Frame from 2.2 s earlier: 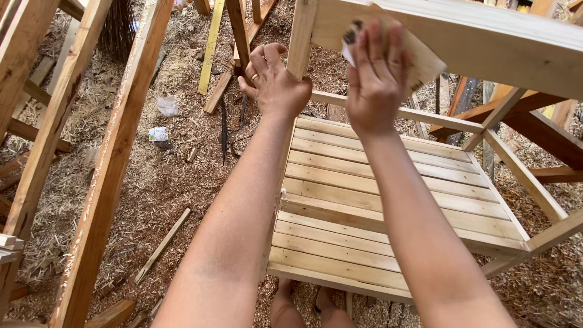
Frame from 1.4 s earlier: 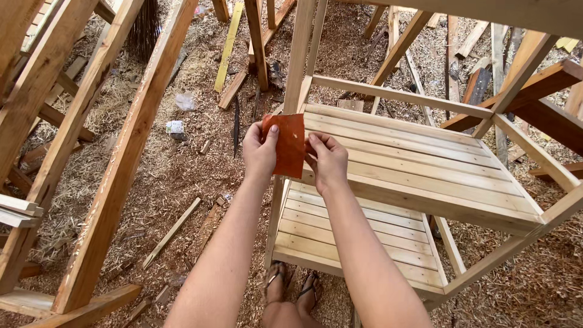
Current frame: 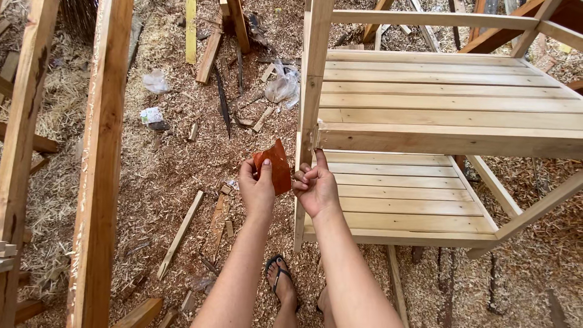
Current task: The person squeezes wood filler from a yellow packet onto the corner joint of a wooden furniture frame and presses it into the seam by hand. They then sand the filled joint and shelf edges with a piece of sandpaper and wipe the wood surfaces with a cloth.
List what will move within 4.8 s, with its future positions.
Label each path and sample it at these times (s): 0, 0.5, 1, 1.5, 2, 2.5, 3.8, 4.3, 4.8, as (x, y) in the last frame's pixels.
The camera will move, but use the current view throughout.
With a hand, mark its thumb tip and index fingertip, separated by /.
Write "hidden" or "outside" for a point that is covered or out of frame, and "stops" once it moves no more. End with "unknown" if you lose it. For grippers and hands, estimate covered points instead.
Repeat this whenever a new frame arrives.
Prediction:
orange sandpaper with white backing: (274, 169) (281, 167) (281, 164) (287, 159) (287, 157) (292, 154) (296, 154) (298, 153) (293, 154)
left hand: (266, 155)/(267, 156) (272, 156)/(273, 157) (271, 156)/(272, 156) (279, 150)/(278, 152) (280, 148)/(280, 149) (284, 146)/(285, 147) (289, 145)/(288, 146) (290, 143)/(289, 143) (286, 146)/(286, 150)
right hand: (304, 170)/(315, 137) (306, 177)/(313, 144) (337, 173)/(334, 142) (326, 146)/(319, 119) (334, 153)/(327, 119) (357, 125)/(347, 119) (347, 132)/(349, 134) (361, 146)/(347, 134) (324, 149)/(329, 115)

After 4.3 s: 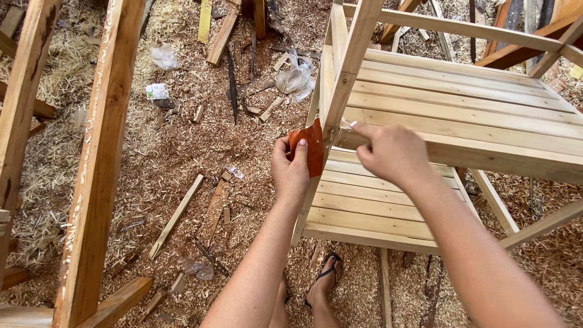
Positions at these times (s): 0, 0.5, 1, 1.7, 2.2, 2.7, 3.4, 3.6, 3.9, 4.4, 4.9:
left hand: (302, 137)/(300, 137) (297, 140)/(296, 144) (300, 137)/(299, 138) (300, 137)/(299, 139) (298, 141)/(297, 142) (290, 142)/(289, 145) (296, 142)/(295, 143) (295, 145)/(294, 144) (293, 147)/(292, 147) (291, 145)/(290, 144) (290, 147)/(290, 149)
right hand: (373, 148)/(359, 134) (335, 147)/(343, 114) (341, 150)/(340, 120) (360, 133)/(356, 132) (340, 169)/(329, 157) (355, 139)/(355, 143) (335, 177)/(337, 142) (331, 173)/(340, 134) (337, 175)/(346, 134) (334, 190)/(338, 163) (371, 143)/(351, 141)

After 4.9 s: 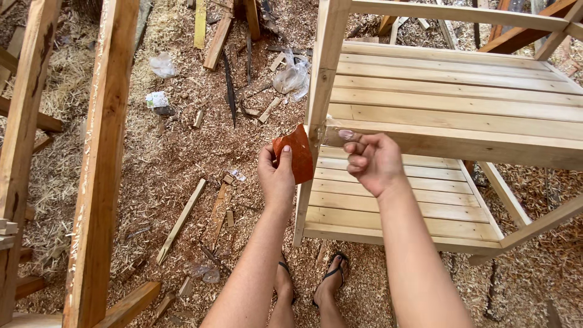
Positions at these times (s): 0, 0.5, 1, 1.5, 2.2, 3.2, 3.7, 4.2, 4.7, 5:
orange sandpaper with white backing: (295, 154) (305, 148) (315, 144) (323, 138) (297, 134) (432, 146) (475, 115) (372, 133) (366, 135) (526, 153)
left hand: (286, 147)/(287, 149) (294, 142)/(295, 143) (304, 138)/(306, 141) (309, 132)/(309, 134) (285, 128)/(285, 130) (423, 148)/(412, 151) (370, 97)/(365, 98) (328, 107)/(324, 105) (329, 123)/(317, 106) (336, 130)/(324, 113)
right hand: (369, 139)/(348, 138) (333, 166)/(359, 119) (373, 166)/(422, 145) (381, 176)/(383, 140) (363, 177)/(382, 132) (465, 163)/(463, 157) (480, 125)/(472, 103) (366, 148)/(359, 130) (348, 151)/(342, 137) (491, 150)/(482, 138)

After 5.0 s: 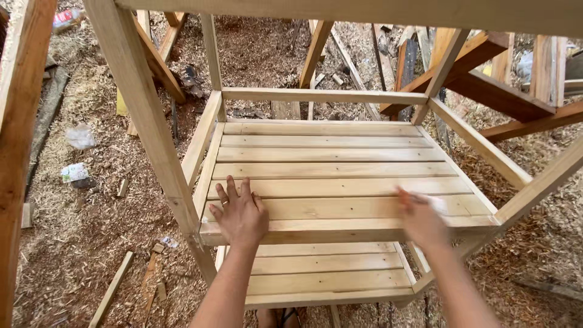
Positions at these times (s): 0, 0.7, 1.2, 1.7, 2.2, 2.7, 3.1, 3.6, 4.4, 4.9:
orange sandpaper with white backing: (422, 202) (347, 171) (324, 163) (320, 159) (302, 158) (261, 167) (285, 163) (275, 173) (366, 176) (376, 183)
left hand: (254, 195)/(243, 177) (259, 201)/(250, 190) (256, 201)/(231, 180) (248, 203)/(224, 180) (253, 208)/(226, 187) (255, 208)/(233, 182) (254, 202)/(245, 175) (252, 199)/(240, 172) (258, 199)/(249, 174) (256, 197)/(248, 184)
right hand: (393, 201)/(389, 188) (324, 178)/(313, 166) (303, 173)/(299, 158) (301, 169)/(298, 155) (295, 170)/(282, 157) (255, 185)/(250, 179) (275, 176)/(266, 166) (272, 191)/(261, 179) (352, 185)/(344, 169) (362, 192)/(353, 180)

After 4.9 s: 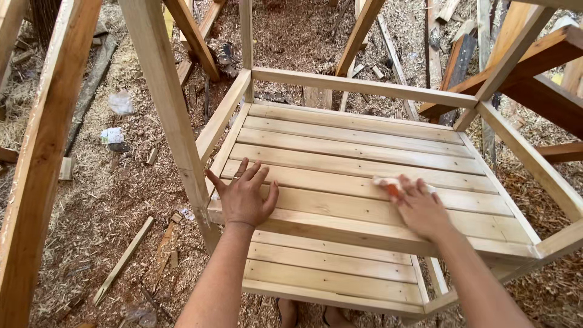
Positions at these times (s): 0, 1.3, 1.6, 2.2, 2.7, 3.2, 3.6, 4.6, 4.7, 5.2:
orange sandpaper with white backing: (403, 189) (358, 185) (424, 175) (404, 174) (417, 174) (412, 176) (411, 180) (426, 197) (431, 216) (433, 193)
left hand: (273, 184)/(268, 169) (337, 194)/(328, 174) (330, 204)/(321, 178) (311, 205)/(309, 185) (378, 224)/(364, 197) (371, 228)/(361, 206) (371, 230)/(361, 208) (373, 234)/(361, 209) (375, 232)/(362, 206) (369, 233)/(355, 196)
right hand: (386, 196)/(378, 182) (354, 206)/(341, 191) (412, 190)/(406, 170) (392, 184)/(386, 169) (403, 182)/(399, 167) (397, 186)/(394, 169) (407, 189)/(410, 177) (413, 205)/(412, 192) (422, 225)/(419, 208) (408, 199)/(405, 187)

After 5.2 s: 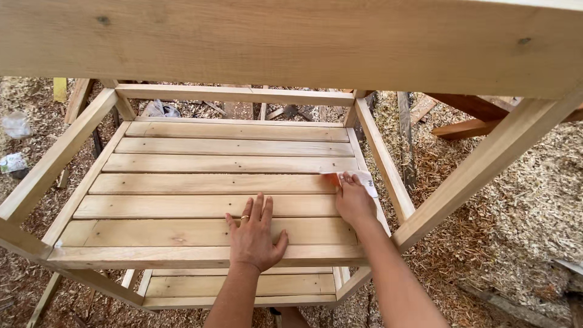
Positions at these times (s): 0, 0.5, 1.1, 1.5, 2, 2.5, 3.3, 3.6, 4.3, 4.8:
orange sandpaper with white backing: (349, 183) (341, 185) (321, 180) (348, 178) (365, 177) (353, 188) (351, 184) (348, 223) (239, 190) (385, 206)
left hand: (281, 233)/(268, 198) (267, 232)/(262, 196) (270, 226)/(262, 200) (272, 223)/(266, 209) (279, 224)/(272, 210) (277, 225)/(271, 209) (279, 228)/(273, 213) (281, 225)/(275, 214) (177, 217)/(174, 205) (192, 202)/(189, 184)
right hand: (326, 192)/(325, 179) (326, 185)/(328, 172) (312, 193)/(312, 175) (334, 185)/(339, 171) (353, 174)/(362, 163) (340, 193)/(343, 179) (337, 191)/(342, 178) (338, 232)/(339, 214) (218, 206)/(223, 189) (363, 203)/(366, 192)

